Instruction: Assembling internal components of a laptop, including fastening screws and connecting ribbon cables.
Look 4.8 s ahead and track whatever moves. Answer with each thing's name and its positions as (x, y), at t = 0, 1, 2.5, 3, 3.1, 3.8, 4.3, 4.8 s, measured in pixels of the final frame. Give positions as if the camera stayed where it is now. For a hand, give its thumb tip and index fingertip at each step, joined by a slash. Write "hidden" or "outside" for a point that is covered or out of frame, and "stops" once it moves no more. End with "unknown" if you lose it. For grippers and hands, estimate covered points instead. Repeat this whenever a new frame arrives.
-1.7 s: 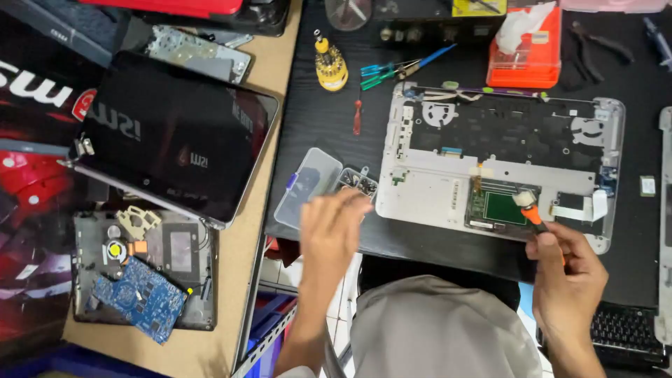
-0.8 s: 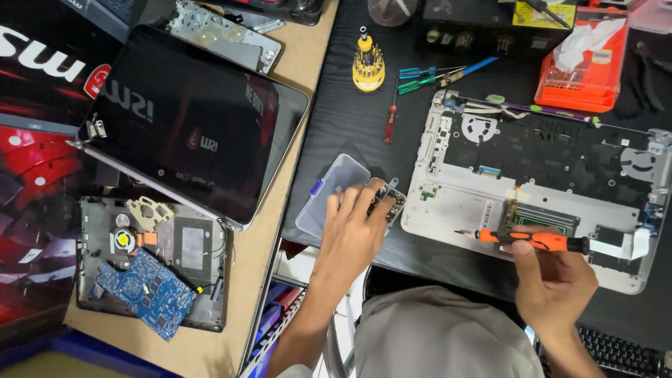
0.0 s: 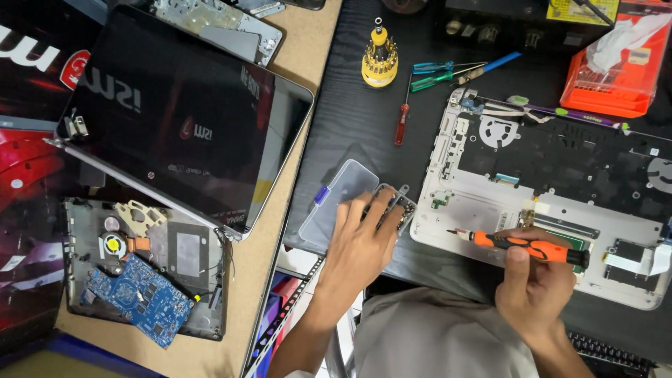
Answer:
orange and black screwdriver: (525, 247) (523, 240) (432, 187) (432, 193) (435, 192) (429, 194) (425, 201) (422, 198)
left hand: (388, 221)/(398, 211) (388, 224)/(399, 206) (387, 216)/(400, 216) (386, 216)/(400, 217) (386, 216)/(400, 217) (385, 217)/(400, 218) (387, 219)/(400, 216) (386, 223)/(386, 232)
right hand: (520, 248)/(515, 237) (519, 241)/(512, 231) (422, 192)/(425, 181) (414, 206)/(416, 194) (417, 204)/(419, 192) (414, 206)/(416, 193) (406, 212)/(413, 197) (408, 211)/(416, 201)

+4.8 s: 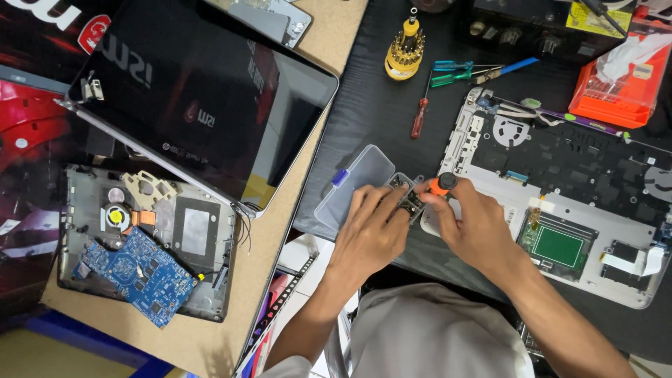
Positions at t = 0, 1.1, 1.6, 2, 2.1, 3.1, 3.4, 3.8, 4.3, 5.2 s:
orange and black screwdriver: (439, 186) (483, 176) (484, 175) (457, 185) (453, 186) (457, 184) (468, 185) (472, 183) (442, 187) (543, 218)
left hand: (403, 208)/(402, 217) (400, 212)/(417, 206) (435, 202)/(432, 202) (420, 204)/(416, 203) (418, 206)/(417, 203) (411, 210)/(413, 206) (422, 210)/(422, 195) (419, 204)/(418, 203) (406, 208)/(411, 206) (412, 208)/(408, 225)
right hand: (425, 198)/(433, 190) (477, 181)/(472, 172) (475, 178)/(472, 169) (436, 192)/(445, 185) (432, 193)/(442, 186) (442, 186)/(451, 185) (455, 189)/(461, 183) (461, 188)/(465, 181) (425, 196)/(432, 187) (530, 218)/(525, 215)

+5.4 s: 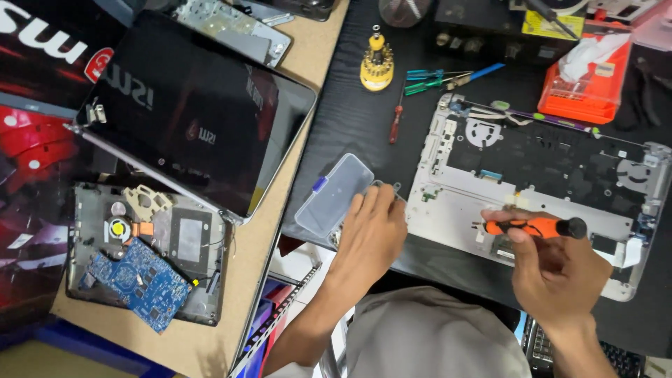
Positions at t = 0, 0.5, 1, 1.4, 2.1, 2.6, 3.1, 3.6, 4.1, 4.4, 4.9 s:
orange and black screwdriver: (533, 227) (586, 269) (592, 273) (598, 272) outside outside outside outside outside (512, 221) (425, 190)
left hand: (380, 212)/(393, 218) (382, 235)/(395, 215) (397, 217)/(387, 212) (404, 214)/(397, 219) (641, 260)/(640, 262) (657, 281)/(663, 291) (647, 282)/(662, 293) (629, 272)/(650, 282) (487, 225)/(498, 224) (407, 214)/(405, 210) (399, 237)/(387, 224)
right hand: (516, 224)/(502, 224) (573, 266)/(556, 274) (580, 279)/(578, 283) (589, 277)/(580, 277) outside outside outside outside/(667, 306) outside (507, 225)/(498, 234) (412, 203)/(419, 212)

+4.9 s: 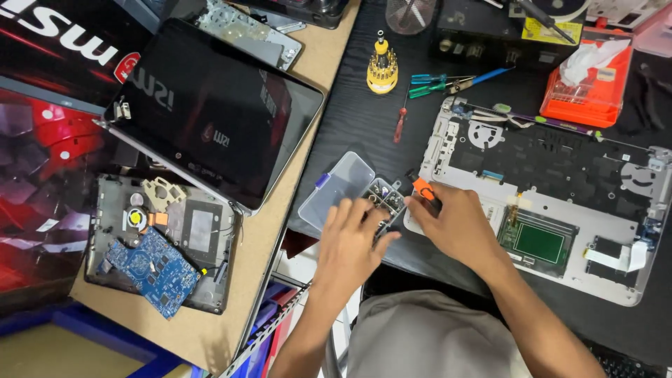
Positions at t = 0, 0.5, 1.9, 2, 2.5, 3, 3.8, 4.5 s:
orange and black screwdriver: (423, 189) (441, 200) (635, 246) (662, 258) outside outside (617, 309) (604, 308)
clear plastic screw organizer box with lid: (354, 203) (372, 186) (539, 191) (537, 187) (529, 190) stops
left hand: (397, 233)/(385, 220) (393, 226)/(396, 228) (527, 205)/(503, 165) (524, 203)/(497, 162) (514, 206)/(492, 167) (517, 207)/(493, 167) (509, 208)/(490, 171) (510, 210)/(492, 172)
right hand: (411, 201)/(417, 210) (425, 206)/(433, 230) (610, 245)/(575, 241) (643, 248)/(602, 272) outside/(661, 293) outside/(655, 280) (587, 285)/(591, 279) (577, 283)/(589, 277)

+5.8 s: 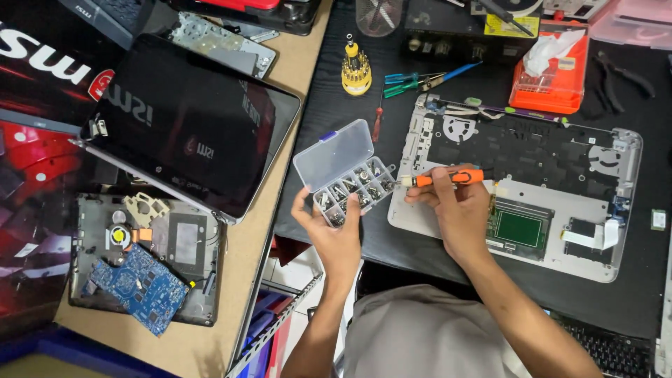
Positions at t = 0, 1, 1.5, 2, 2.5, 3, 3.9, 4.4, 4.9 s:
orange and black screwdriver: (446, 178) (444, 175) (451, 175) (449, 177) (444, 174) (444, 173) (475, 172) (531, 196) (601, 244)
clear plastic screw organizer box with lid: (346, 176) (342, 176) (342, 176) (342, 176) (342, 176) (342, 176) (343, 173) (356, 184) (468, 225)
left hand: (357, 196)/(308, 187) (389, 195)/(369, 169) (395, 185)/(386, 169) (395, 190)/(387, 171) (392, 188)/(388, 171) (387, 184)/(390, 172) (393, 199)/(376, 187) (369, 219)/(385, 212) (466, 253)/(472, 258)
right hand: (436, 169)/(433, 175) (432, 165)/(430, 170) (444, 169)/(441, 165) (440, 172)/(448, 158) (436, 175)/(446, 156) (437, 172)/(444, 163) (470, 167)/(477, 163) (530, 196)/(532, 191) (595, 241)/(598, 239)

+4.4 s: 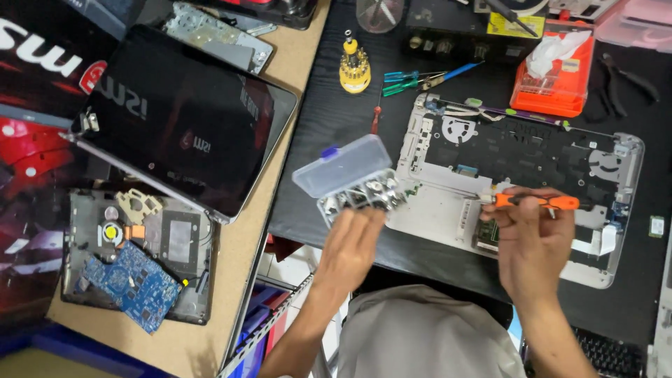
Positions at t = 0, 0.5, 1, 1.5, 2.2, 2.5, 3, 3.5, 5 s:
orange and black screwdriver: (530, 201) (599, 251) (600, 264) (599, 267) (593, 264) (594, 264) (594, 264) (590, 270) (538, 256)
clear plastic screw organizer box with lid: (353, 184) (465, 228) (471, 230) stops
left hand: (365, 220)/(382, 214) (462, 257)/(469, 262) (480, 275)/(478, 268) (522, 277)/(507, 248) (501, 276)/(496, 244) (503, 275)/(490, 242) (489, 272)/(467, 237) (436, 257)/(438, 232) (448, 256)/(455, 224)
right hand: (529, 201)/(532, 195) (594, 247)/(597, 245) (591, 261)/(596, 255) (588, 259)/(593, 255) (586, 261)/(594, 256) (585, 261)/(593, 256) (584, 262)/(591, 258) (581, 259)/(591, 264) (525, 253)/(535, 247)

